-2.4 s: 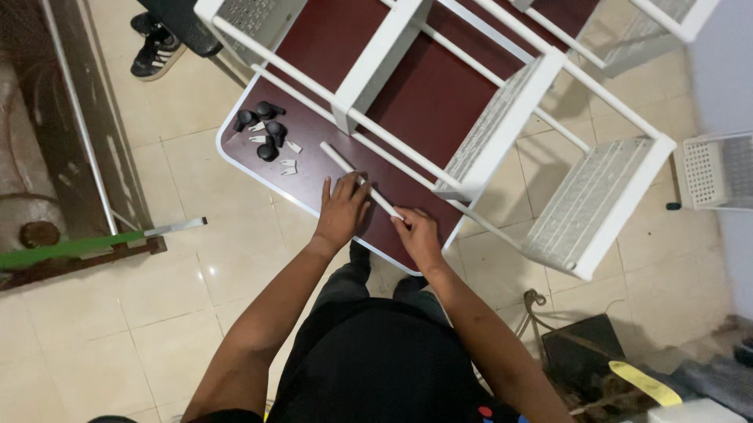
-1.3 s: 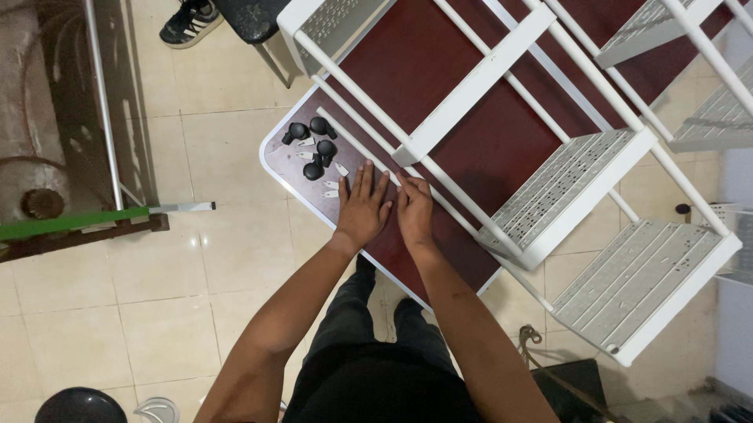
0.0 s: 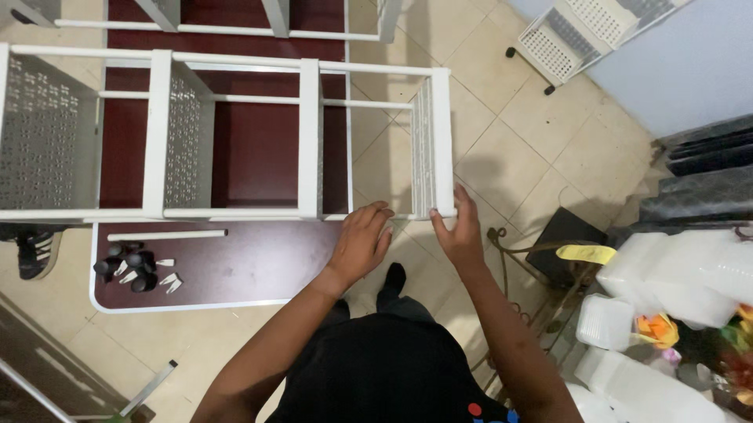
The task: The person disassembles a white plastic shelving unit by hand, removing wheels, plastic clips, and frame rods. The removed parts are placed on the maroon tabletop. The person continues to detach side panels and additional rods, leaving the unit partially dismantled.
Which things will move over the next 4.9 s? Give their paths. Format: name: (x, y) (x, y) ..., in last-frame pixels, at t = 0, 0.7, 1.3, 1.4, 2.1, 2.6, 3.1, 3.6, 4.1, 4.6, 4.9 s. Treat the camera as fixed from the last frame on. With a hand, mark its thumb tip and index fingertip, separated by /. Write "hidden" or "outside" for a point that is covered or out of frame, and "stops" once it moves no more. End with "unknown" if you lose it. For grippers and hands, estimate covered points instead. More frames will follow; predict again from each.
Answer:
white plastic rod: (368, 216) (370, 217) (376, 221) (377, 222) (394, 201) (401, 171) (407, 145) stops
white plastic shelving unit: (179, 139) (164, 146) (172, 145) (173, 144) (165, 133) (163, 109) (166, 110) (162, 109) (170, 112) (162, 116) (162, 114)
white perforated tray with rods: (433, 143) (432, 143) (435, 149) (437, 147) (458, 128) (465, 117) (461, 112) (461, 105) stops
left hand: (389, 232)/(392, 213) (382, 233)/(379, 213) (366, 228)/(373, 220) (367, 227)/(375, 219) (394, 210)/(398, 194) (407, 178)/(407, 167) (412, 150)/(410, 139) (333, 92)/(333, 70) stops
right hand: (431, 211)/(457, 182) (427, 222)/(438, 205) (429, 226)/(429, 221) (431, 224)/(432, 220) (467, 175)/(464, 173) (483, 129)/(473, 138) (484, 100)/(471, 114) (420, 140)/(425, 105) (358, 155)/(376, 142) (356, 143)/(386, 157) (342, 159)/(344, 139)

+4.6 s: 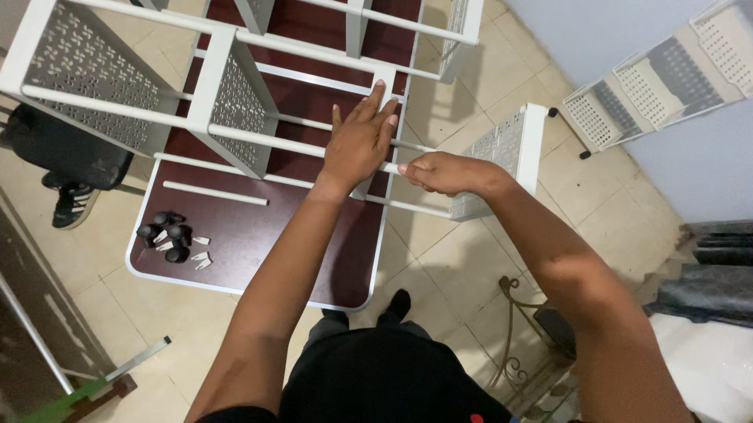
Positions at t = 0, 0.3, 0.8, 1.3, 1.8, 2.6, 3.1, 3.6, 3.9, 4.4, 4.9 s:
white plastic rod: (447, 180) (451, 179) (463, 179) (468, 188) (455, 192) (449, 193) (403, 227) (291, 238) (246, 214) (219, 203) (220, 206)
white plastic shelving unit: (233, 103) (233, 101) (237, 100) (254, 102) (263, 98) (240, 107) (221, 121) (228, 99) stops
white perforated tray with rods: (504, 159) (504, 159) (504, 159) (504, 159) (522, 170) (508, 159) (498, 162) (496, 180) stops
left hand: (392, 121)/(395, 101) (396, 119)/(394, 97) (397, 120)/(396, 98) (421, 165)/(422, 148) (459, 201)/(450, 190) (470, 204)/(467, 195) (424, 234)/(410, 232) (303, 254)/(303, 242) (257, 231)/(262, 213) (242, 225)/(230, 204) (235, 219)/(224, 203)
right hand: (402, 168)/(427, 187) (387, 180)/(393, 162) (397, 161)/(414, 178) (413, 186)/(410, 166) (504, 202)/(547, 157) (509, 188)/(532, 150) (476, 233)/(474, 184) (328, 265)/(324, 249) (277, 237)/(276, 225) (250, 220)/(245, 209) (251, 224)/(246, 206)

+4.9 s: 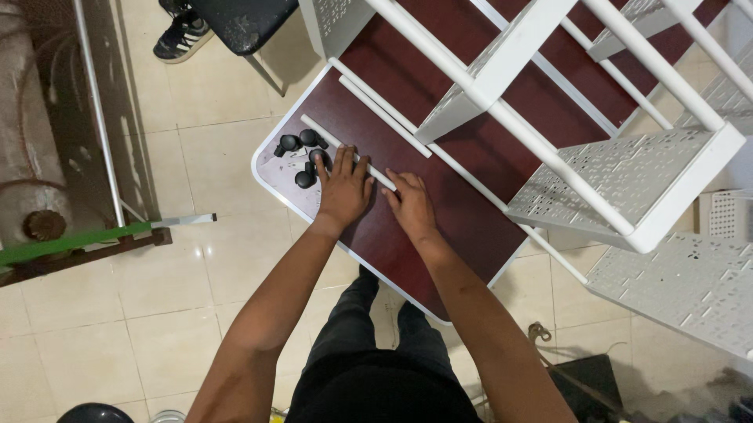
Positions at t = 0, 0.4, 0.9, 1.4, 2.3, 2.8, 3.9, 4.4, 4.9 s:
white plastic rod: (349, 153) (352, 142) (374, 103) stops
white plastic shelving unit: (494, 71) (494, 71) (494, 71) (494, 71) (536, 79) (562, 78) (496, 136) (485, 125) (499, 121)
white perforated tray with rods: (680, 288) (680, 288) (680, 288) (680, 288) (705, 245) (724, 264) (662, 277) (658, 272) (651, 272)
left hand: (371, 179)/(365, 156) (378, 174)/(374, 149) (419, 202)/(414, 171) (485, 284)/(488, 249) (688, 175)/(673, 136) (640, 186)/(658, 152) (529, 269)/(537, 236) (510, 263)/(505, 228) (511, 260)/(506, 228)
right hand: (384, 191)/(387, 170) (401, 187)/(404, 167) (426, 207)/(432, 189) (494, 286)/(505, 263) outside (748, 277)/outside (618, 328)/(638, 335) (602, 328)/(620, 324) (582, 324)/(591, 319)

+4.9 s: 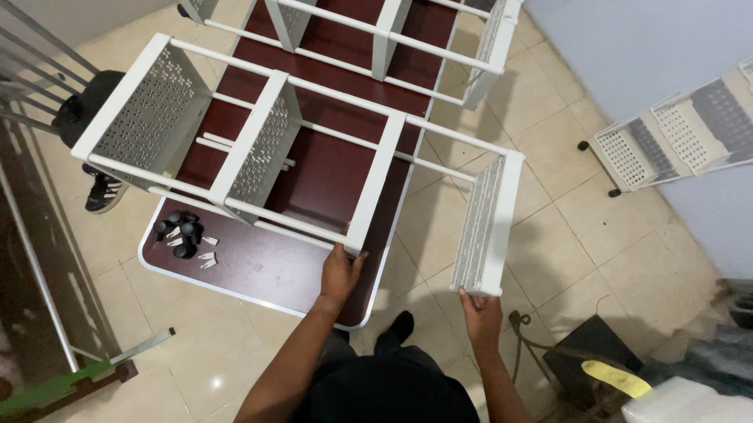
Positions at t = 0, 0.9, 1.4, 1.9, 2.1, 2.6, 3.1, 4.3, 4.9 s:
white plastic shelving unit: (259, 147) (278, 141) (284, 137) (287, 141) (287, 139) (282, 137) (286, 142) stops
left hand: (365, 252)/(349, 227) (360, 246)/(346, 230) (392, 215)/(383, 212) (416, 148)/(401, 117) (415, 150)/(398, 123) stops
right hand: (462, 290)/(473, 284) (461, 290)/(465, 279) (516, 278)/(524, 252) (452, 161)/(461, 139) (449, 154)/(460, 152) (444, 143)/(462, 166) (427, 141)/(442, 148) (428, 134)/(450, 157) (452, 151)/(464, 154)

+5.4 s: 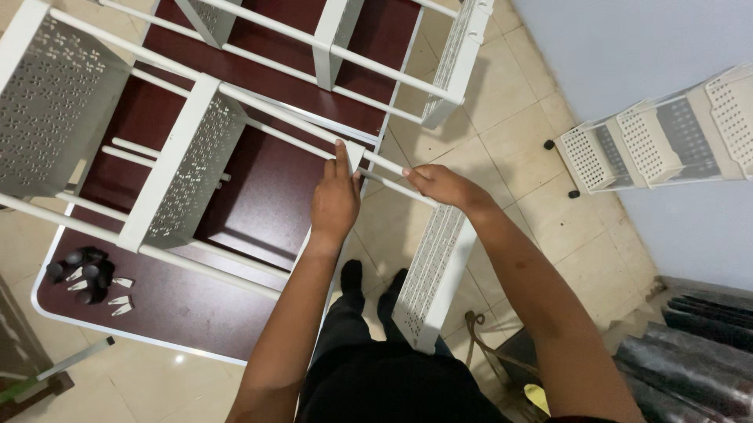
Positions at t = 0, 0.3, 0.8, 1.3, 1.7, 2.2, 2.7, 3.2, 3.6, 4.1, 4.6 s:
white plastic shelving unit: (188, 165) (186, 166) (188, 165) (187, 167) (197, 173) (199, 171) (190, 166) (159, 142) (149, 128) (145, 125) (138, 135)
white perforated tray with rods: (435, 273) (435, 273) (435, 273) (435, 273) (439, 272) (446, 275) (453, 260) (454, 226) (454, 209) (452, 206) (436, 230)
left hand: (359, 177)/(336, 142) (359, 176)/(334, 142) (358, 176)/(335, 142) (358, 176)/(334, 141) (358, 178)/(338, 143) (354, 186)/(335, 146) (345, 181)/(328, 136) (322, 184)/(295, 148) (324, 200)/(291, 179) (320, 209)/(293, 190) (305, 228)/(282, 204)
right hand: (405, 171)/(424, 191) (411, 186)/(426, 188) (411, 177)/(431, 194) (433, 197)/(442, 189) (460, 218)/(467, 198) (487, 199)/(475, 194) (467, 164)/(453, 171) (448, 157)/(452, 136) (468, 141)/(466, 132) (473, 148)/(473, 135) (457, 179)/(459, 161)

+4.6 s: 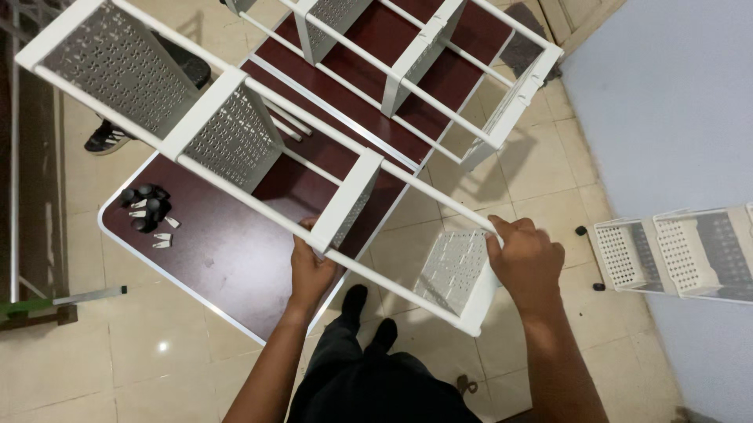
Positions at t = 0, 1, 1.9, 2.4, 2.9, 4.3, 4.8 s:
white plastic shelving unit: (227, 132) (204, 146) (201, 145) (204, 156) (213, 153) (178, 139) (178, 139)
white perforated tray with rods: (459, 276) (427, 329) (419, 336) (434, 337) (409, 338) outside (163, 400)
left hand: (336, 246)/(322, 219) (310, 238)/(299, 218) (310, 241)/(298, 221) (304, 248)/(294, 226) (304, 250)/(294, 228) outside (72, 410)/(107, 395)
right hand: (487, 236)/(493, 220) (406, 189)/(429, 218) (385, 198)/(402, 193) (388, 187)/(409, 209) (390, 208)/(396, 220) (380, 362)/(356, 335) (217, 313)/(220, 295)

